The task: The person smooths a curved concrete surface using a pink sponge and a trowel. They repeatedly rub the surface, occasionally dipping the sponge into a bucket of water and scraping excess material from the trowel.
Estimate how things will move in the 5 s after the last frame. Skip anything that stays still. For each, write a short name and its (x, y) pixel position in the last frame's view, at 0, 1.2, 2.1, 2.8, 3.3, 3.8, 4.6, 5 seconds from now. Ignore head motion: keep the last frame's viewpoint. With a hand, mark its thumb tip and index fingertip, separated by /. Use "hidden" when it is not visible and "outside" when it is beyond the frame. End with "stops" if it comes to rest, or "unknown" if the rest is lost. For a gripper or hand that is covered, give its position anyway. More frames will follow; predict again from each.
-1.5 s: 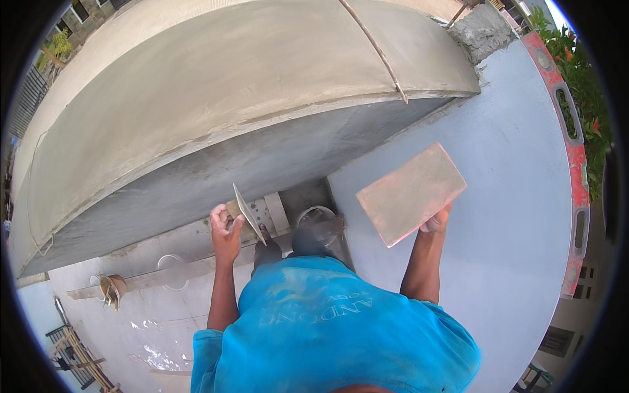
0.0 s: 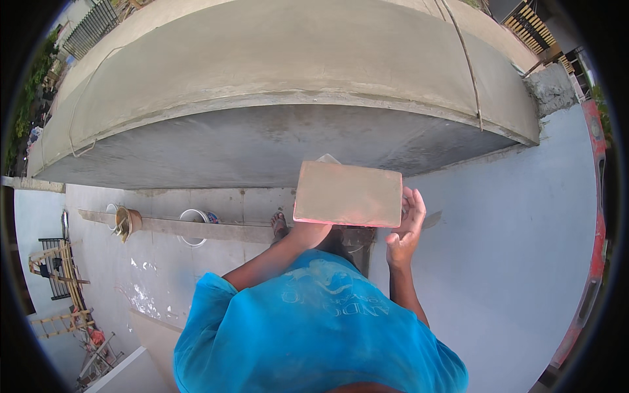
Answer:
pink sponge float: (348, 195) (116, 68) (362, 72) (386, 47) (377, 62) (335, 66) (287, 42) (240, 52)
metal trowel with wooden handle: (328, 159) (370, 199) (369, 216) (373, 215) (362, 211) (342, 209) (330, 204) (327, 211)
left hand: (336, 218)/(333, 192) (62, 113)/(81, 66) (366, 49)/(362, 33) (398, 29)/(385, 19) (387, 35)/(378, 23) (352, 39)/(352, 28) (271, 17)/(265, 10) (241, 38)/(243, 25)
right hand: (378, 231)/(402, 194) (383, 206)/(383, 201) (382, 220)/(383, 218) (385, 218)/(386, 215) (373, 214)/(373, 212) (355, 211)/(356, 208) (340, 203)/(341, 200) (336, 210)/(337, 207)

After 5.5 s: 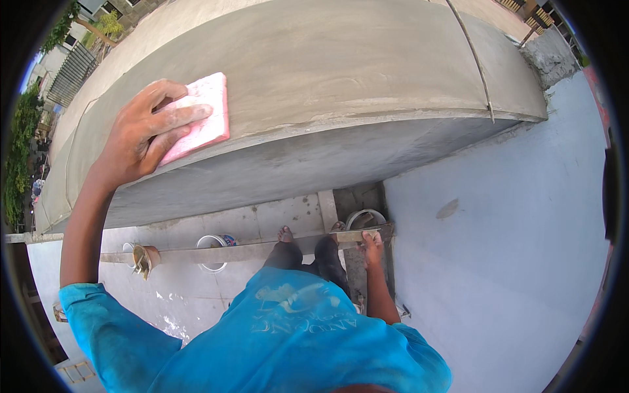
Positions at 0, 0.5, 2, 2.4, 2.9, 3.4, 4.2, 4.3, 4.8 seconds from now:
pink sponge float: (192, 120) (197, 107) (174, 55) (129, 109) (103, 126) (100, 133) (101, 191) (91, 216) (144, 264)
metal trowel with wooden handle: (356, 234) (362, 231) (375, 230) (361, 225) (332, 228) (303, 223) (270, 234) (258, 229) (159, 238)
left hand: (178, 130)/(200, 112) (198, 105)/(226, 93) (190, 29)/(189, 24) (136, 84)/(144, 76) (105, 104)/(111, 97) (101, 119)/(108, 109) (94, 183)/(99, 168) (81, 209)/(84, 192) (136, 267)/(132, 253)
right hand: (364, 232)/(365, 230) (372, 230)/(373, 229) (382, 229)/(383, 228) (369, 222)/(371, 221) (340, 224)/(342, 221) (311, 219)/(313, 214) (279, 231)/(281, 222) (267, 227)/(269, 215) (155, 237)/(152, 210)

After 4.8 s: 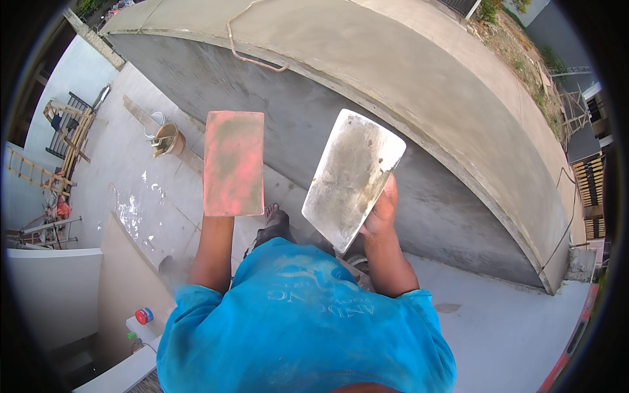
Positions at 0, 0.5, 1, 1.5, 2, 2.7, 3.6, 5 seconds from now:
pink sponge float: (234, 163) (249, 154) (236, 122) (209, 101) (219, 113) (210, 110) (223, 128) (213, 106)
metal trowel with wooden handle: (353, 180) (293, 175) (218, 154) (199, 140) (206, 151) (196, 145) (198, 154) (188, 137)
bent rebar clamp: (230, 28) (230, 28) (230, 28) (230, 28) outside (407, 41) (471, 86) (471, 86)
left hand: (225, 158)/(229, 141) (242, 154)/(250, 147) (211, 140)/(226, 131) (188, 129)/(199, 120) (190, 142)/(203, 131) (182, 137)/(195, 126) (182, 136)/(198, 131) (189, 108)/(210, 99)
right hand: (375, 184)/(352, 148) (325, 166)/(315, 134) (220, 174)/(228, 158) (241, 120)/(233, 106) (295, 64)/(318, 40) (350, 103)/(366, 98) (403, 23)/(422, 23) (211, 121)/(233, 94)

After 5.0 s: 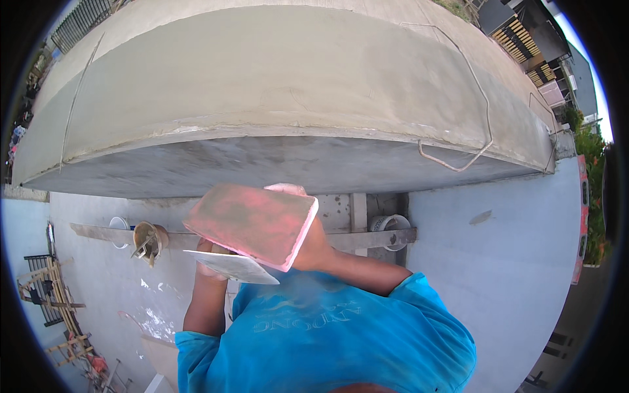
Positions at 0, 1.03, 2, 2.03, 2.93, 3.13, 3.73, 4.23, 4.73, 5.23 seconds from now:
pink sponge float: (252, 225) (256, 85) (161, 118) (144, 118) (173, 111) (162, 79) (324, 84) (307, 95) (246, 93) (268, 104)
metal trowel with wooden handle: (234, 266) (201, 236) (191, 231) (192, 224) (165, 246) (173, 219) (159, 243) (155, 233) (191, 215) (198, 217)
left hand: (205, 236)/(221, 210) (184, 227)/(195, 221) (174, 220)/(186, 215) (176, 213)/(188, 209) (153, 220)/(167, 213) (151, 206)/(167, 201) (153, 215)/(165, 209) (142, 194)/(167, 206) (169, 199)/(188, 206) (174, 202)/(192, 203)
right hand: (261, 241)/(266, 198) (277, 90)/(297, 58) (191, 124)/(198, 87) (171, 116)/(177, 85) (160, 110)/(163, 84) (160, 70)/(170, 47) (308, 71)/(314, 55) (278, 91)/(296, 70) (282, 90)/(291, 63) (293, 100)/(304, 66)

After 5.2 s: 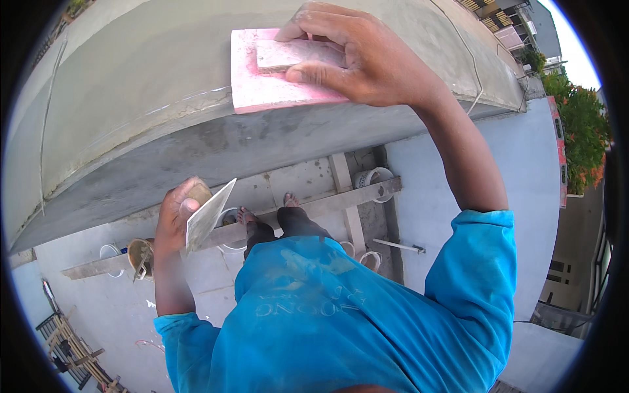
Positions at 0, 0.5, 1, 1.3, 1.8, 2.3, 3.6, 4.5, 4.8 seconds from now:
pink sponge float: (283, 71) (392, 66) (311, 64) (391, 13) (377, 3) (391, 8) (414, 31) (305, 14) (434, 62)
metal trowel with wooden handle: (208, 214) (188, 237) (186, 233) (185, 235) (186, 249) (183, 255) (170, 257) (170, 256) (172, 241)
left hand: (180, 206)/(196, 201) (168, 217)/(186, 219) (164, 208)/(179, 212) (158, 213)/(172, 209) (155, 225)/(167, 220) (157, 234)/(169, 226) (146, 235)/(160, 233) (146, 230)/(159, 223) (148, 215)/(162, 209)
right hand: (316, 63)/(316, 29) (385, 71)/(382, 45) (327, 66)/(327, 39) (395, 2)/(411, 7) outside outside/(394, 0) (406, 13)/(415, 15) (305, 1)/outside (431, 50)/(436, 46)

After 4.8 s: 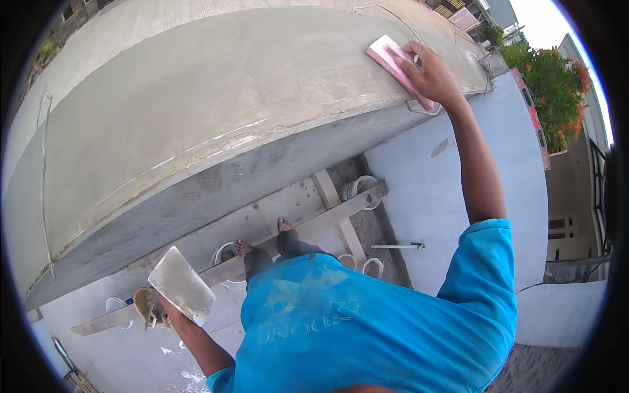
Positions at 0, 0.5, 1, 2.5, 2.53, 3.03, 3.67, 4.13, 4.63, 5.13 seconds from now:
pink sponge float: (399, 71) (307, 87) (221, 47) (236, 131) (268, 114) (186, 97) (121, 175) (377, 72) (376, 204) (202, 270)
metal trowel with wooden handle: (182, 285) (187, 279) (183, 277) hidden hidden hidden hidden hidden hidden (247, 340)
right hand: (395, 61)/(398, 54) (319, 59)/(331, 47) (230, 29)/(248, 22) (252, 114)/(246, 88) (291, 106)/(283, 83) (191, 90)/(190, 61) (120, 170)/(113, 139) (325, 33)/(333, 23) (394, 232)/(380, 179) (214, 260)/(199, 247)

